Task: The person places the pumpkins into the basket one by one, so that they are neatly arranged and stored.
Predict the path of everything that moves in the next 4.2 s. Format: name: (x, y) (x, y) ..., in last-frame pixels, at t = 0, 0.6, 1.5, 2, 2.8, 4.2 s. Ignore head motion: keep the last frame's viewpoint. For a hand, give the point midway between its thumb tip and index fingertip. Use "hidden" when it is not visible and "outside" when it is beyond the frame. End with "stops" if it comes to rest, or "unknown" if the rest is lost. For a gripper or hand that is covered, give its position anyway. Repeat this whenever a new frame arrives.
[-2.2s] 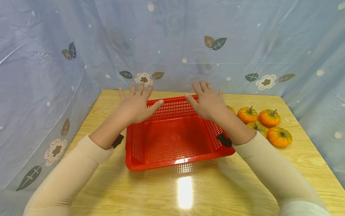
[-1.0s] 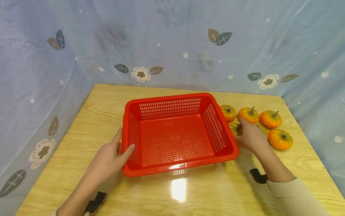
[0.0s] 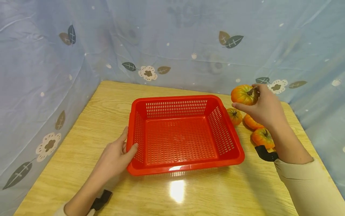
small orange-green pumpkin: (244, 96) (190, 85) (155, 123) stops
right hand: (245, 95) (189, 87) (155, 125) (154, 126) (152, 124) (252, 82)

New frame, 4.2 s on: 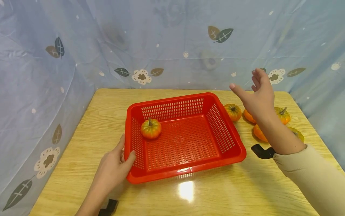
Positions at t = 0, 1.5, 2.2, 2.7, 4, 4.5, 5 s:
small orange-green pumpkin: (232, 112) (232, 112) (239, 91) (224, 79) (176, 117) (174, 124) (171, 125)
right hand: (246, 76) (234, 111) (242, 86) (226, 76) (175, 117) (173, 125) (171, 126)

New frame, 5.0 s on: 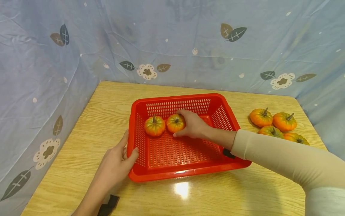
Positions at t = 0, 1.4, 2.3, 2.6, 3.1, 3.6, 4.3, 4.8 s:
small orange-green pumpkin: (271, 133) (271, 133) (271, 133) (271, 133) (271, 133) (274, 138) (270, 133) (260, 110)
right hand: (175, 125) (200, 96) (278, 94) (282, 111) (278, 125) (275, 131) (270, 129) (257, 107)

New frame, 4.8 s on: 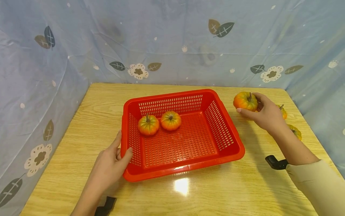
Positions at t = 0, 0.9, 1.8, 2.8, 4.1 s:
small orange-green pumpkin: (245, 103) (208, 95) (195, 108) (192, 115) (194, 117)
right hand: (248, 101) (208, 96) (196, 107) (193, 116) (197, 113)

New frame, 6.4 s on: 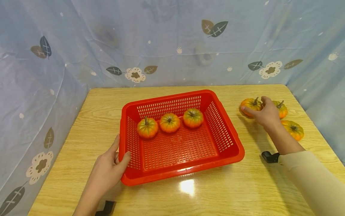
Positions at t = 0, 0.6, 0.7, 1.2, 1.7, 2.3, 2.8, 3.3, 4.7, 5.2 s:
small orange-green pumpkin: (251, 107) (250, 107) (250, 107) (250, 105) (247, 92) (226, 82) (195, 89) (170, 111) (152, 153) (151, 154)
right hand: (256, 101) (254, 104) (254, 104) (253, 102) (250, 89) (226, 79) (195, 89) (169, 112) (150, 155) unknown

